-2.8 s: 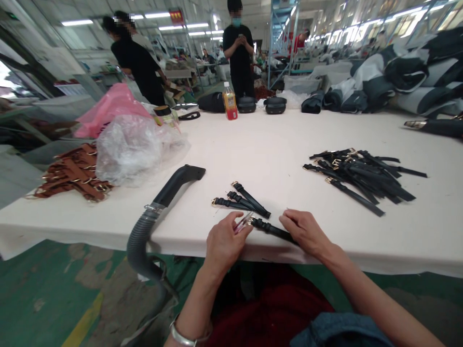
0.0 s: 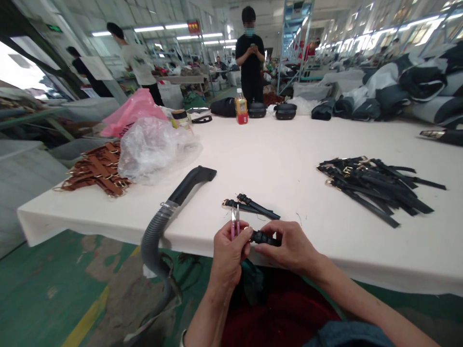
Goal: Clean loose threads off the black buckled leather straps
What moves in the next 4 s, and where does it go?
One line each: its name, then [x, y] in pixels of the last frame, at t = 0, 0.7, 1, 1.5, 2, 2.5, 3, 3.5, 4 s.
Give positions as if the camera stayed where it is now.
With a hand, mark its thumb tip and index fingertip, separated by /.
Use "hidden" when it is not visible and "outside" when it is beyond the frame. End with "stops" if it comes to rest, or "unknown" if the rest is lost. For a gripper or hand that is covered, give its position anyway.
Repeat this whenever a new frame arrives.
pink-handled thread snips: [235, 223] [247, 221] [250, 219] [250, 220] [242, 227] [248, 234] [249, 234] [241, 234] [249, 228]
black buckled leather strap: [272, 241] [275, 229] stops
left hand: [256, 228]/[248, 228] [253, 222]/[252, 227] [252, 223]/[252, 227] [252, 223]/[251, 230] [249, 228]/[248, 224] [247, 235]/[251, 233] [247, 234]/[248, 240] [247, 235]/[243, 220] [251, 231]/[249, 233]
right hand: [260, 245]/[261, 242] [266, 233]/[262, 226] [265, 229]/[262, 230] [266, 228]/[263, 232] [262, 223]/[263, 225] [261, 224]/[262, 227] [260, 226]/[261, 231] [290, 251]/[275, 247] [278, 235]/[273, 229]

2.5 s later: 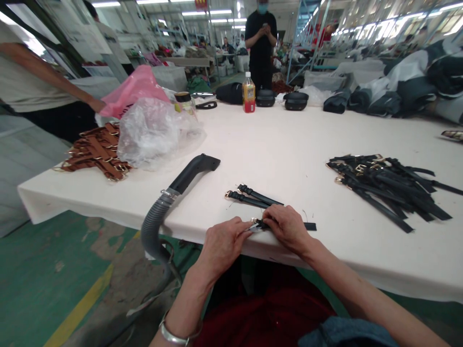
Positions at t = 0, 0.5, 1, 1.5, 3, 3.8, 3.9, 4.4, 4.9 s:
pink-handled thread snips: [251, 228] [252, 229] [243, 228] [252, 222] [264, 233] [243, 238] [250, 238] [254, 237] [257, 227]
black buckled leather strap: [279, 225] [279, 225] [280, 226] [283, 226] [287, 230] stops
left hand: [250, 230]/[254, 228] [250, 229]/[251, 234] [251, 230]/[247, 214] [254, 226]/[253, 228] [257, 237]/[260, 237] [243, 241]/[247, 236] [247, 242]/[252, 237] [250, 241]/[255, 236] [262, 232]/[258, 230]
right hand: [265, 219]/[266, 222] [264, 222]/[265, 226] [297, 251]/[280, 245] [283, 232]/[278, 225] [271, 224]/[273, 229] [267, 225]/[271, 229] [267, 225]/[270, 230] [269, 224]/[270, 229] [279, 236]/[272, 229]

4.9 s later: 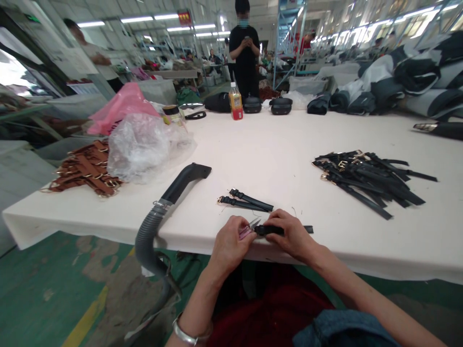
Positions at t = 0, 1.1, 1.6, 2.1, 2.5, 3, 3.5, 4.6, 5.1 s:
pink-handled thread snips: [249, 228] [245, 238] [213, 236] [221, 239] [235, 217] [247, 217] [241, 230] [255, 229] [249, 232]
black buckled leather strap: [277, 230] [275, 242] [333, 178] hidden hidden hidden hidden hidden hidden
black buckled leather strap: [251, 200] [251, 200] [251, 200] [246, 194] [265, 222] [271, 226] stops
left hand: [254, 232]/[250, 231] [259, 246]/[258, 245] [226, 233]/[227, 228] [232, 236]/[231, 232] [244, 217]/[245, 217] [250, 219]/[248, 224] [245, 229]/[246, 222] [253, 232]/[256, 232] [247, 235]/[251, 231]
right hand: [270, 235]/[263, 229] [260, 254]/[259, 244] [317, 181]/[318, 173] [239, 194]/[243, 191] [259, 228]/[250, 225] [272, 230]/[263, 224] [261, 223]/[259, 227] [260, 223]/[262, 227] [271, 216]/[274, 225]

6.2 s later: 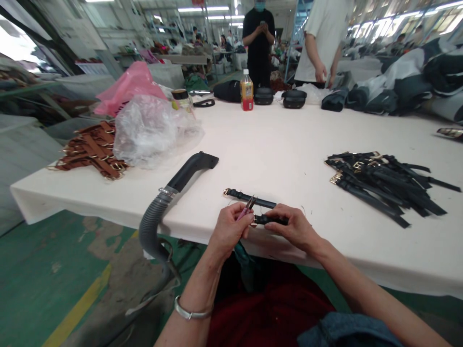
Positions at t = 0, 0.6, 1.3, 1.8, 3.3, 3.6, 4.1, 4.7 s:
pink-handled thread snips: [246, 209] [251, 213] [251, 231] [252, 231] [253, 226] [251, 229] [220, 221] [219, 227]
black buckled leather strap: [276, 220] [280, 222] [281, 222] [282, 223] [282, 233] [282, 238] [336, 183] [336, 192]
left hand: [256, 216]/[254, 216] [255, 218]/[256, 220] [248, 234]/[254, 230] [249, 233]/[255, 232] [264, 232]/[257, 232] [263, 237]/[257, 237] [233, 224]/[231, 219] [229, 229]/[229, 226]
right hand: [267, 225]/[263, 219] [265, 222]/[263, 227] [261, 222]/[262, 226] [260, 222]/[262, 227] [273, 240]/[269, 231] [271, 244]/[267, 234] [320, 187]/[324, 178] [240, 200]/[238, 203]

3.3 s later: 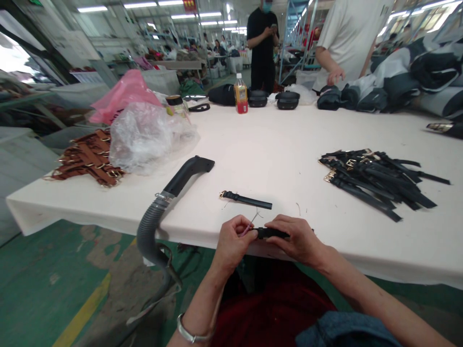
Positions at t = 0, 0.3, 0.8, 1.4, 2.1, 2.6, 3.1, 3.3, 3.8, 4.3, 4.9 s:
pink-handled thread snips: [248, 227] [247, 230] [216, 223] [215, 229] [234, 208] [235, 209] [223, 219] [235, 227] [243, 222] [245, 224] [235, 222]
black buckled leather strap: [276, 232] [277, 237] [329, 181] [329, 190] stops
black buckled leather strap: [246, 200] [246, 200] [246, 200] [245, 202] [259, 217] [260, 219] [260, 216] [260, 216] [262, 216] [262, 217] [260, 221]
left hand: [259, 233]/[252, 233] [259, 238]/[253, 238] [228, 226]/[227, 221] [225, 230]/[225, 228] [238, 213]/[235, 221] [238, 213]/[234, 221] [231, 220]/[231, 215] [233, 231]/[237, 225] [239, 229]/[242, 225] [240, 229]/[245, 230] [236, 227]/[238, 221]
right hand: [268, 240]/[264, 231] [266, 243]/[263, 234] [313, 186]/[317, 177] [236, 202]/[234, 205] [253, 222]/[248, 219] [258, 222]/[252, 220] [252, 216]/[251, 219] [252, 215]/[252, 218] [251, 215]/[252, 218] [251, 215]/[252, 219] [271, 235]/[258, 233]

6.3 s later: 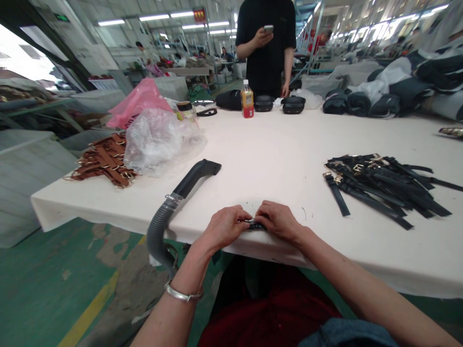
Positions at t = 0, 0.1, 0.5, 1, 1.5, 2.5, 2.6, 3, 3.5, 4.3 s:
pink-handled thread snips: [247, 221] [247, 221] [242, 220] [230, 229] [232, 232] [237, 231] [236, 231] [228, 229] [236, 224] [236, 237]
left hand: [247, 224]/[254, 223] [246, 224]/[254, 223] [242, 221]/[248, 220] [233, 233]/[239, 226] [233, 236]/[243, 231] [233, 234]/[243, 231] [233, 234]/[242, 230] [234, 232]/[234, 218] [241, 233]/[238, 230] [244, 243]/[245, 226]
right hand: [257, 218]/[258, 220] [257, 218]/[258, 221] [264, 210]/[267, 219] [255, 232]/[253, 223] [248, 224]/[249, 228] [247, 222]/[249, 227] [248, 220]/[251, 226] [270, 265]/[269, 260] [273, 230]/[267, 226] [264, 233]/[256, 228]

